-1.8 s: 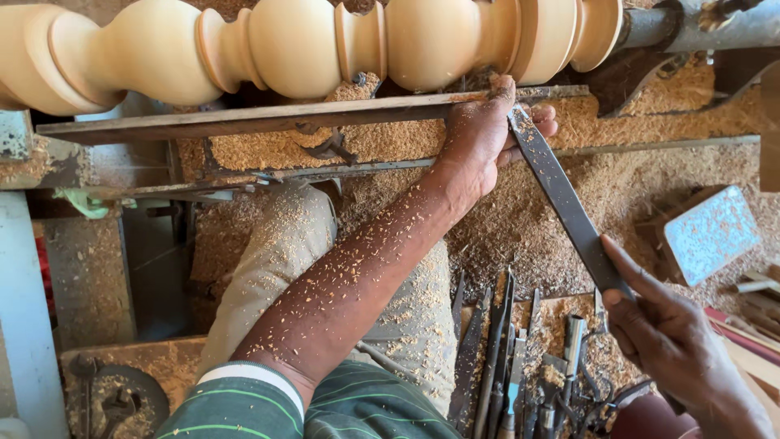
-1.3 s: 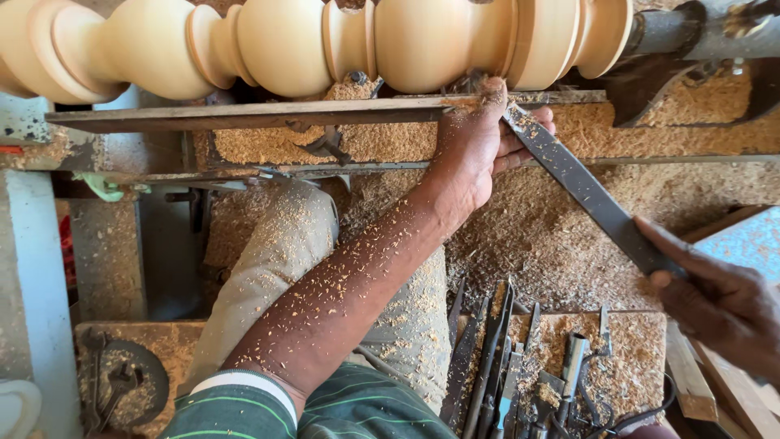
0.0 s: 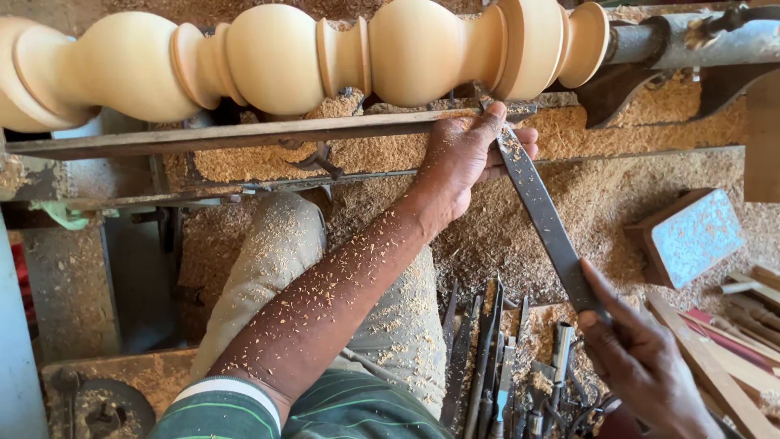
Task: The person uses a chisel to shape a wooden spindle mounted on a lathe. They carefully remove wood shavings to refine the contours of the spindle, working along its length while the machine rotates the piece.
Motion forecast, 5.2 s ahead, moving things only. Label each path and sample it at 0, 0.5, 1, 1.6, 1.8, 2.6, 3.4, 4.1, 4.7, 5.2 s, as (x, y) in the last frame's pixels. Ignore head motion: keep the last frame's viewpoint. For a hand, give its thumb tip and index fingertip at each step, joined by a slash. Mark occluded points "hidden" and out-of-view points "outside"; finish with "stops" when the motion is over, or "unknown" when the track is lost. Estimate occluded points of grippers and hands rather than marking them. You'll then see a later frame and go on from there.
long flat steel chisel: (555, 238) (580, 214) (588, 185) (541, 248) (490, 268) (455, 306) (444, 303) (419, 299) (427, 292) (410, 288)
left hand: (500, 105)/(513, 123) (492, 102)/(507, 118) (493, 100)/(502, 117) (500, 127)/(500, 145) (484, 118)/(503, 125) (487, 103)/(498, 123) (485, 109)/(496, 124) (495, 110)/(500, 133) (490, 117)/(501, 139) (500, 117)/(507, 131)
right hand: (585, 323)/(588, 271) (635, 290)/(621, 242) (647, 244)/(629, 208) (565, 337)/(556, 280) (488, 359)/(501, 298) (444, 366)/(480, 295) (430, 361)/(469, 295) (392, 363)/(444, 298) (402, 353)/(451, 297) (373, 347)/(431, 295)

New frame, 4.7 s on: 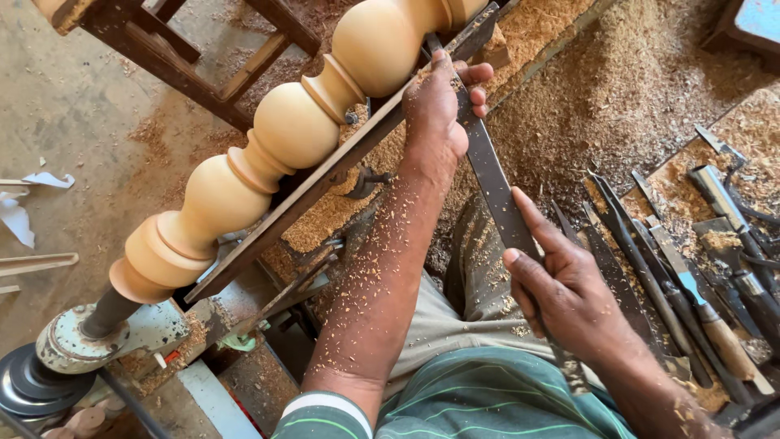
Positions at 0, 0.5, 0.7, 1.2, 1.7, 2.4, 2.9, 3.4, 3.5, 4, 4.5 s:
long flat steel chisel: (503, 207) (486, 214) (474, 209) (529, 190) (537, 181) (594, 105) (570, 107) (573, 109) (572, 96) (580, 64) (582, 38)
left hand: (439, 53)/(464, 59) (445, 45)/(462, 50) (440, 40)/(458, 41) (445, 39)/(469, 42) (449, 41)/(472, 43) (458, 29)/(487, 34) (452, 38)/(477, 43) (453, 40)/(478, 45) (447, 38)/(474, 44) (440, 41)/(458, 44) (441, 46)/(455, 44)
right hand: (509, 256)/(517, 190) (479, 264)/(496, 199) (468, 263)/(487, 198) (541, 243)/(545, 182) (562, 238)/(560, 178) (666, 147)/(634, 111) (659, 166)/(625, 123) (664, 162)/(636, 119) (671, 144)/(641, 104) (688, 82)/(642, 56) (692, 39)/(646, 25)

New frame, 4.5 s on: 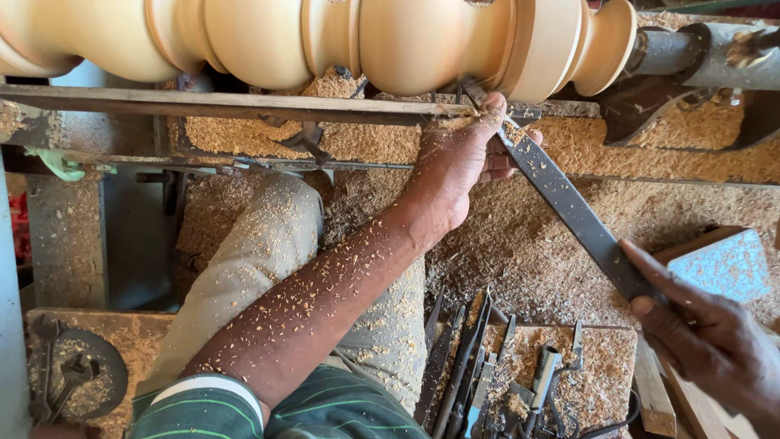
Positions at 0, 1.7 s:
long flat steel chisel: (591, 232) (491, 394)
right hand: (641, 312)/(632, 263) outside

